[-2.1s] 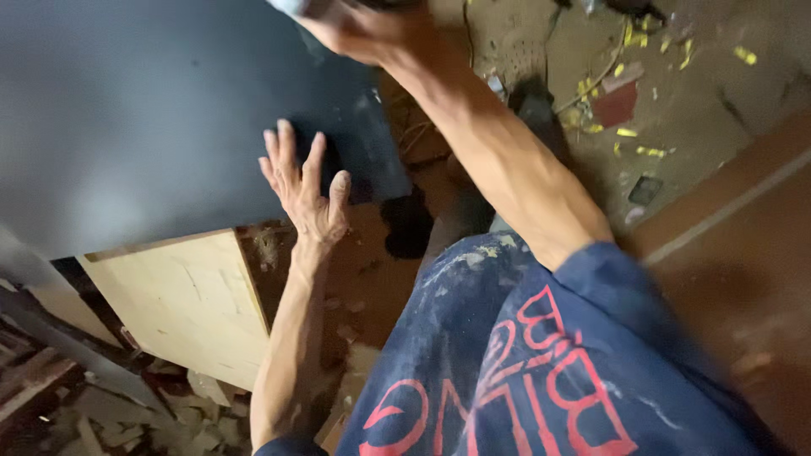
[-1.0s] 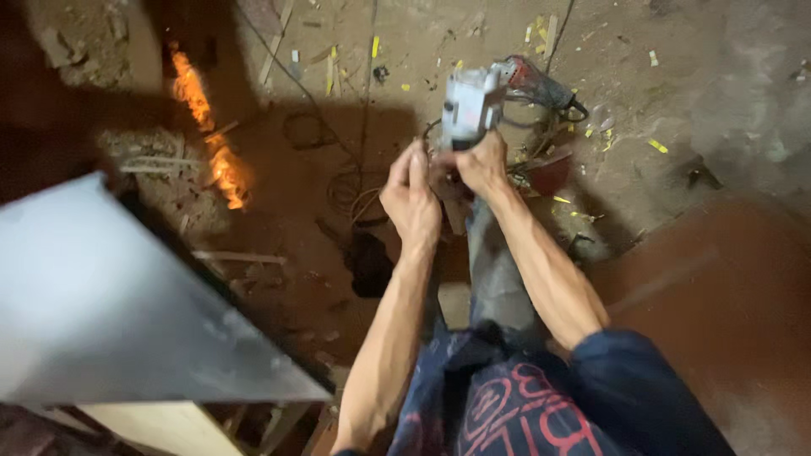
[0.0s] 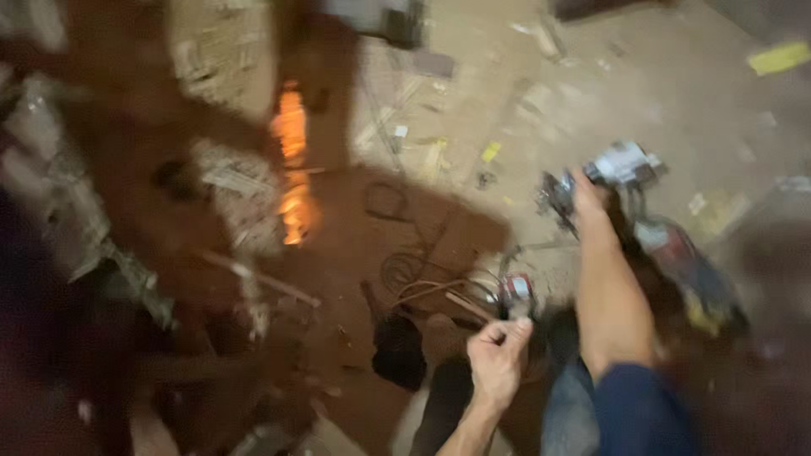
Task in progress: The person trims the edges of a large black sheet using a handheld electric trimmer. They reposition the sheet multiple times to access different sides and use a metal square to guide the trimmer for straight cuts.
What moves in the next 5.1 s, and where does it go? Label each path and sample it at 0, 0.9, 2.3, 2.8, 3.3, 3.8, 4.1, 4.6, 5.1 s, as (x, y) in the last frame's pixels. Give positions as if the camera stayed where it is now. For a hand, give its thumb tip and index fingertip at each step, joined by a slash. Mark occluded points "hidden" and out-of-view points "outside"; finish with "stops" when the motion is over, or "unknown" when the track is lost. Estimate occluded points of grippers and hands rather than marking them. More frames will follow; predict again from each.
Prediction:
large black sheet: (69, 420) (69, 420) (26, 445) outside outside outside outside outside outside
grey handheld electric trimmer: (606, 175) (571, 221) stops
left hand: (524, 320)/(527, 333) outside outside outside outside outside outside outside outside
right hand: (571, 167)/(582, 173) outside outside outside outside outside outside outside outside

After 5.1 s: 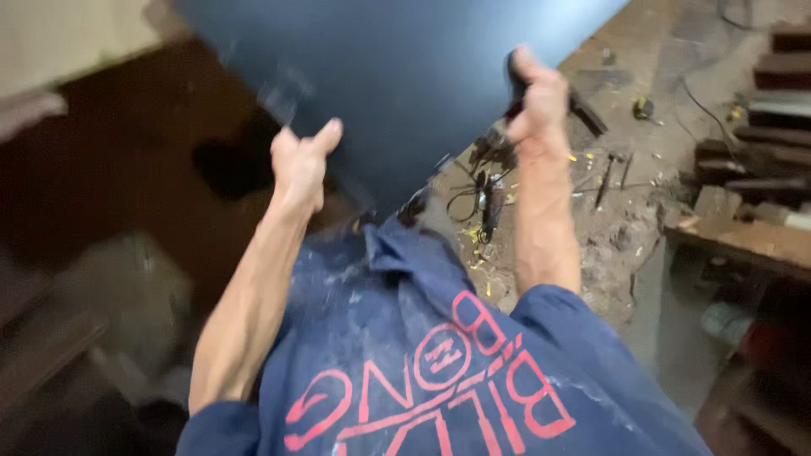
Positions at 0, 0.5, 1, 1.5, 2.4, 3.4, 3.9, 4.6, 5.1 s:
large black sheet: (399, 70) outside outside outside outside outside outside stops
metal square with blue handle: outside outside outside outside outside outside outside (218, 124) (243, 131)
left hand: (335, 127)/(327, 115) (302, 93)/(283, 97) (281, 103)/(252, 92) (298, 156)/(279, 134) (235, 150)/(240, 159) (256, 149)/(260, 161) (225, 169)/(231, 161) (150, 131)/(171, 120) (183, 155)/(191, 133)
right hand: (523, 46)/(507, 51) (497, 24)/(484, 17) (469, 38)/(460, 34) (458, 34)/(454, 33) (319, 63)/(338, 83) outside outside (250, 130)/(214, 107) (231, 118)/(204, 102)

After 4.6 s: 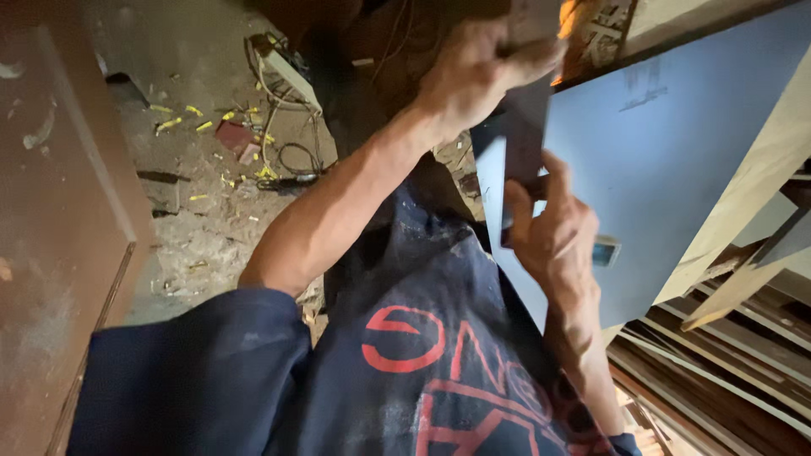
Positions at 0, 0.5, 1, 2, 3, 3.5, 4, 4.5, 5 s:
metal square with blue handle: (526, 152) (517, 197) (512, 208) (504, 170) (505, 169) (498, 123) (525, 130) (772, 86) outside
left hand: (550, 50)/(545, 58) (492, 25)/(508, 24) (476, 110)/(474, 104) (475, 116)/(467, 114) (479, 117)/(470, 106) (475, 113)/(469, 105) (476, 111)/(475, 103) (457, 125)/(450, 119) (443, 226)/(437, 214)
right hand: (510, 186)/(543, 149) (541, 224)/(563, 197) (509, 226)/(522, 226) (506, 185)/(507, 186) (514, 200)/(515, 198) (497, 150)/(505, 150) (527, 165)/(548, 163) outside (592, 317)/(590, 309)

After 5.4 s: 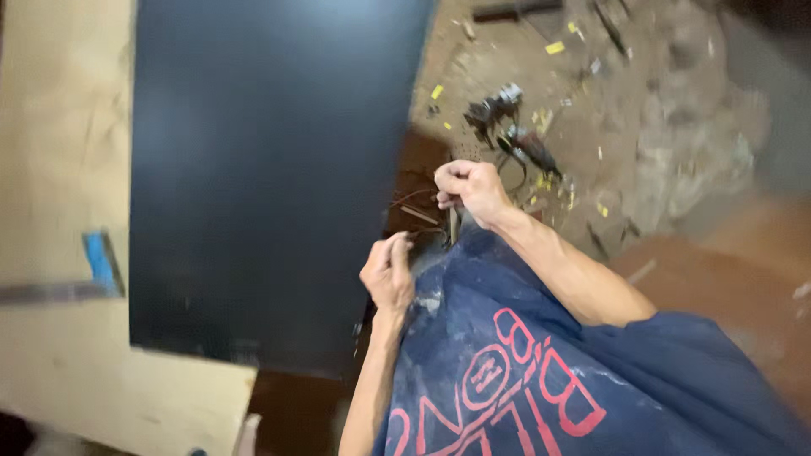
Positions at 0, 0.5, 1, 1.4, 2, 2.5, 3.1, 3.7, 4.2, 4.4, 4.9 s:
grey handheld electric trimmer: (494, 109) (494, 109) (470, 103) (473, 117) (520, 201) (551, 318) (494, 431) outside outside outside outside
left hand: (397, 237)/(400, 230) (478, 144)/(474, 154) (449, 145)/(453, 154) (459, 161)/(460, 171) (452, 235)/(454, 235) (520, 344)/(503, 306) (519, 451)/(507, 422) outside (301, 417)/(277, 388) (305, 424)/(284, 374) (308, 449)/(286, 379)
right hand: (437, 173)/(436, 175) (476, 131)/(472, 134) (457, 107)/(459, 114) (468, 112)/(462, 118) (518, 188)/(502, 200) (536, 356)/(525, 311) (455, 453)/(467, 401) outside outside outside outside

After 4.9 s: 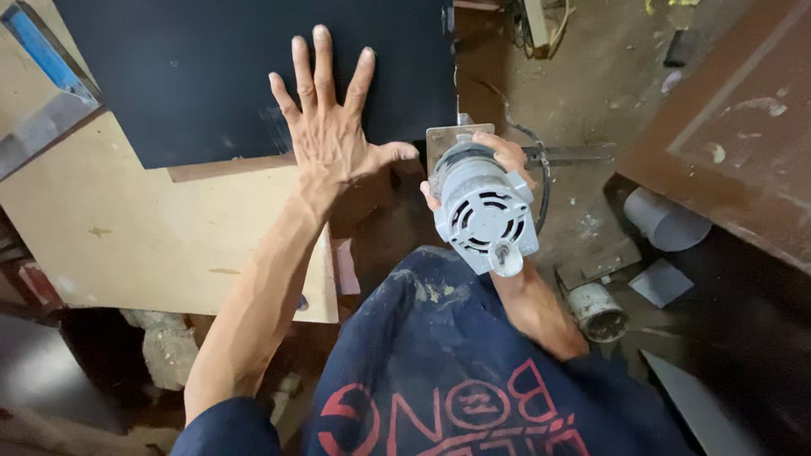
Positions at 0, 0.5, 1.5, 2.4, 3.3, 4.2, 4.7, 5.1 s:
grey handheld electric trimmer: (479, 205) (481, 182) (478, 170) (603, 178) (471, 184) (582, 198) (538, 211) (471, 200)
left hand: (419, 151)/(363, 49) (421, 148)/(369, 51) (420, 138)/(370, 51) (415, 117)/(367, 53) (427, 138)/(378, 44) (404, 119)/(369, 44) (400, 139)/(361, 41) (417, 139)/(376, 43)
right hand: (423, 184)/(480, 135) (420, 163)/(477, 111) (416, 153)/(470, 97) (515, 151)/(569, 129) (432, 159)/(490, 113) (524, 166)/(575, 155) (500, 188)/(569, 168) (436, 175)/(501, 150)

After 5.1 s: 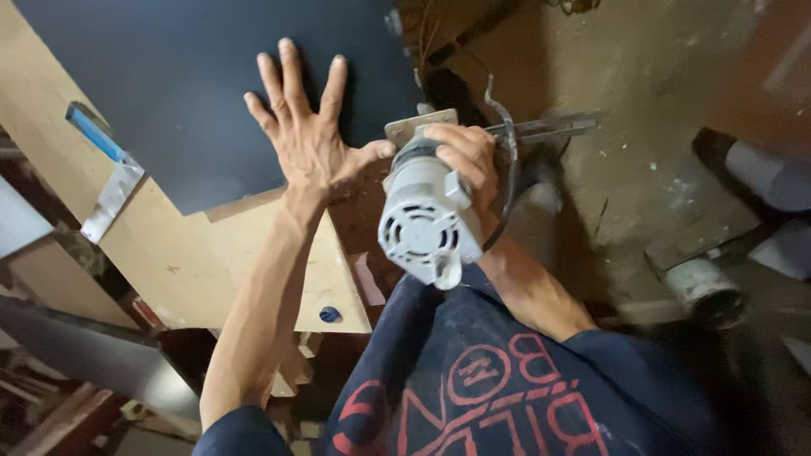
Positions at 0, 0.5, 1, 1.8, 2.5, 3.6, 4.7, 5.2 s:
grey handheld electric trimmer: (428, 209) (416, 186) (416, 155) (581, 127) (571, 188) (404, 188) (394, 124) (391, 96)
left hand: (395, 146)/(336, 61) (388, 132)/(340, 59) (381, 108)/(342, 62) (369, 99)/(338, 63) (378, 119)/(324, 54) (383, 140)/(336, 56) (370, 115)/(342, 59) (369, 112)/(343, 59)
right hand: (394, 187)/(444, 151) (366, 159)/(408, 112) (362, 125)/(396, 69) (479, 108)/(512, 65) (523, 175)/(565, 130) (361, 159)/(389, 107) (339, 104)/(363, 36) (327, 66)/outside

